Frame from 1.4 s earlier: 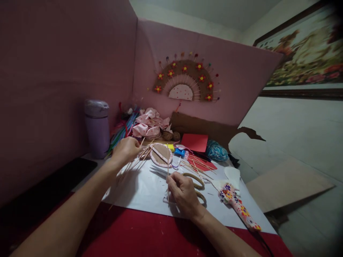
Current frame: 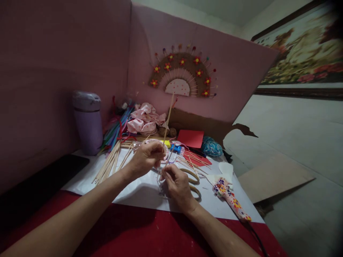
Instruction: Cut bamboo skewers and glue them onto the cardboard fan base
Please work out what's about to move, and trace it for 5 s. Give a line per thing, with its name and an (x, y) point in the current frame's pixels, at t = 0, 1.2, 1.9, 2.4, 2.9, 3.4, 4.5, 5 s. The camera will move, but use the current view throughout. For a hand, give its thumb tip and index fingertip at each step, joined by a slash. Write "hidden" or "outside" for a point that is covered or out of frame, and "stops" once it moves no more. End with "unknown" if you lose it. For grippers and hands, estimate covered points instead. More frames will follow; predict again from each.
gold-handled scissors: (188, 178) (188, 178) (188, 178) (188, 178) (177, 179) (206, 177) (195, 176) (193, 175)
short bamboo measuring stick: (167, 165) (162, 162) (162, 162) (163, 160) (161, 163) (155, 162) hidden hidden
bamboo skewer: (166, 136) (167, 137) (168, 137) (169, 136) (165, 138) (159, 141) (169, 156) (169, 157)
left hand: (167, 155)/(162, 157) (168, 157)/(163, 160) (169, 149)/(170, 154) (169, 152)/(170, 156) (168, 147)/(168, 153) (166, 144)/(162, 152) (171, 158)/(166, 166) (171, 160)/(166, 167)
right hand: (165, 172)/(163, 176) (160, 173)/(159, 179) (160, 170)/(157, 176) (160, 171)/(158, 174) (188, 185)/(184, 177) (203, 186)/(197, 168) (194, 185)/(188, 177) (190, 185)/(186, 177)

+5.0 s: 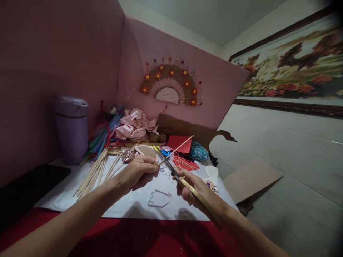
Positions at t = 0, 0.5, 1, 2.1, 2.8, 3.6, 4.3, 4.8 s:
gold-handled scissors: (182, 181) (181, 184) (181, 186) (180, 188) (177, 188) (179, 189) (182, 196) (174, 189)
bamboo skewer: (160, 164) (160, 164) (161, 161) (161, 162) (157, 164) (159, 164) (158, 170) (146, 156)
left hand: (162, 167)/(157, 175) (160, 169)/(155, 177) (157, 168)/(156, 172) (155, 166)/(157, 171) (158, 162)/(153, 171) (159, 164)/(156, 172) (160, 176)/(150, 178) (153, 153)/(149, 162)
right hand: (180, 191)/(176, 183) (176, 193)/(175, 187) (170, 196)/(176, 189) (168, 194)/(175, 190) (167, 196)/(174, 191) (169, 198)/(176, 193) (170, 209)/(178, 197) (171, 198)/(174, 186)

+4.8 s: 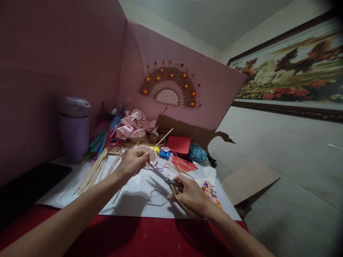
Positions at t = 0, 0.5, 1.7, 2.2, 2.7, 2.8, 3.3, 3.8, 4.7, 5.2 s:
gold-handled scissors: (173, 187) (179, 183) stops
short bamboo measuring stick: hidden hidden hidden (132, 166) (138, 166) (138, 165) (147, 168) (153, 166) (152, 165) (156, 162)
bamboo skewer: (146, 155) (159, 159) (157, 169) (134, 159) (139, 162) (140, 161) (149, 163) (152, 163) (146, 157) hidden
left hand: (153, 153)/(149, 161) (158, 161)/(150, 172) (158, 166)/(150, 170) (156, 147)/(155, 157) (149, 144)/(144, 153) (151, 148)/(146, 156) (159, 160)/(153, 168) (158, 163)/(152, 173) (151, 154)/(147, 164) (121, 155)/(116, 155)
right hand: (170, 196)/(173, 186) (174, 168)/(172, 167) (166, 166)/(167, 172) (176, 154)/(177, 159) (148, 170)/(148, 174) (147, 174)/(147, 178) (146, 181)/(145, 187) (148, 181)/(145, 184) (149, 179)/(150, 189) (149, 177)/(152, 188)

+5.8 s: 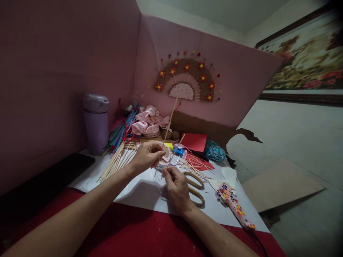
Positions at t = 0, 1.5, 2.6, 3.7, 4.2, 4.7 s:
gold-handled scissors: (190, 183) (190, 183) (190, 183) (181, 181) (203, 177) (198, 179)
short bamboo measuring stick: (174, 156) (165, 162) (165, 161) (164, 164) (158, 162) hidden
bamboo skewer: (166, 137) (168, 139) (169, 138) (168, 139) (162, 138) (172, 149)
left hand: (167, 151)/(162, 156) (169, 159)/(165, 164) (171, 147)/(172, 153) (172, 149)/(171, 153) (168, 143)/(165, 150) (173, 151)/(167, 161)
right hand: (165, 170)/(163, 176) (167, 176)/(163, 180) (168, 175)/(162, 180) (188, 185)/(184, 179) (196, 182)/(193, 168) (193, 189)/(189, 177)

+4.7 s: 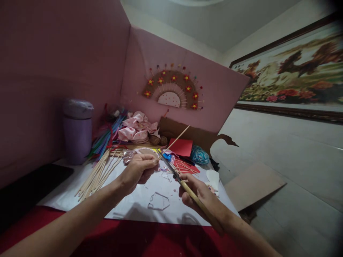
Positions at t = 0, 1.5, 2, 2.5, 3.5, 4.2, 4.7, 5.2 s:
gold-handled scissors: (184, 185) (181, 188) (178, 190) (177, 189) (178, 190) (177, 191) (178, 190) (178, 188)
bamboo skewer: (160, 156) (162, 163) (160, 165) (160, 163) (159, 163) (159, 163) (160, 162) (153, 159)
left hand: (161, 159)/(155, 168) (160, 168)/(159, 174) (161, 164)/(154, 174) (157, 166)/(155, 173) (160, 165)/(154, 173) (157, 169)/(155, 173) (161, 164)/(155, 172) (157, 159)/(152, 164)
right hand: (179, 195)/(177, 184) (170, 196)/(177, 194) (166, 198)/(173, 195) (165, 196)/(171, 190) (165, 202)/(171, 192) (165, 202)/(172, 195) (166, 198)/(172, 193) (168, 199)/(170, 187)

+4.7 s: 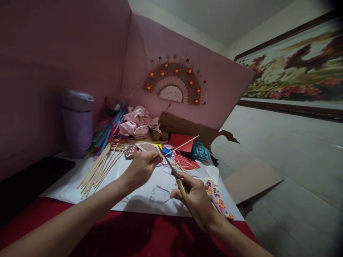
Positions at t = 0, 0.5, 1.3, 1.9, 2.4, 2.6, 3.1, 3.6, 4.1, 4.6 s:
gold-handled scissors: (180, 184) (180, 182) (165, 183) stops
short bamboo measuring stick: hidden (133, 185) hidden hidden hidden hidden (141, 166) (146, 171) (158, 160) (153, 162)
bamboo skewer: (162, 156) (155, 153) (161, 153) (162, 162) (158, 163) (140, 165) (141, 162) (148, 161) hidden hidden
left hand: (163, 159)/(157, 167) (159, 154)/(154, 159) (159, 155)/(154, 163) (159, 161)/(154, 165) (156, 163)/(149, 172) (163, 157)/(156, 166) (148, 139)/(148, 142) (155, 147)/(153, 154) (118, 150)/(117, 151) (138, 144)/(138, 147)
right hand: (168, 192)/(173, 187) (170, 192)/(171, 181) (169, 164)/(168, 163) (167, 161)/(164, 157) (162, 165)/(162, 170) (175, 153)/(173, 158) (156, 159)/(152, 167) (146, 172)/(147, 182) (156, 167)/(155, 178) (152, 171)/(151, 182)

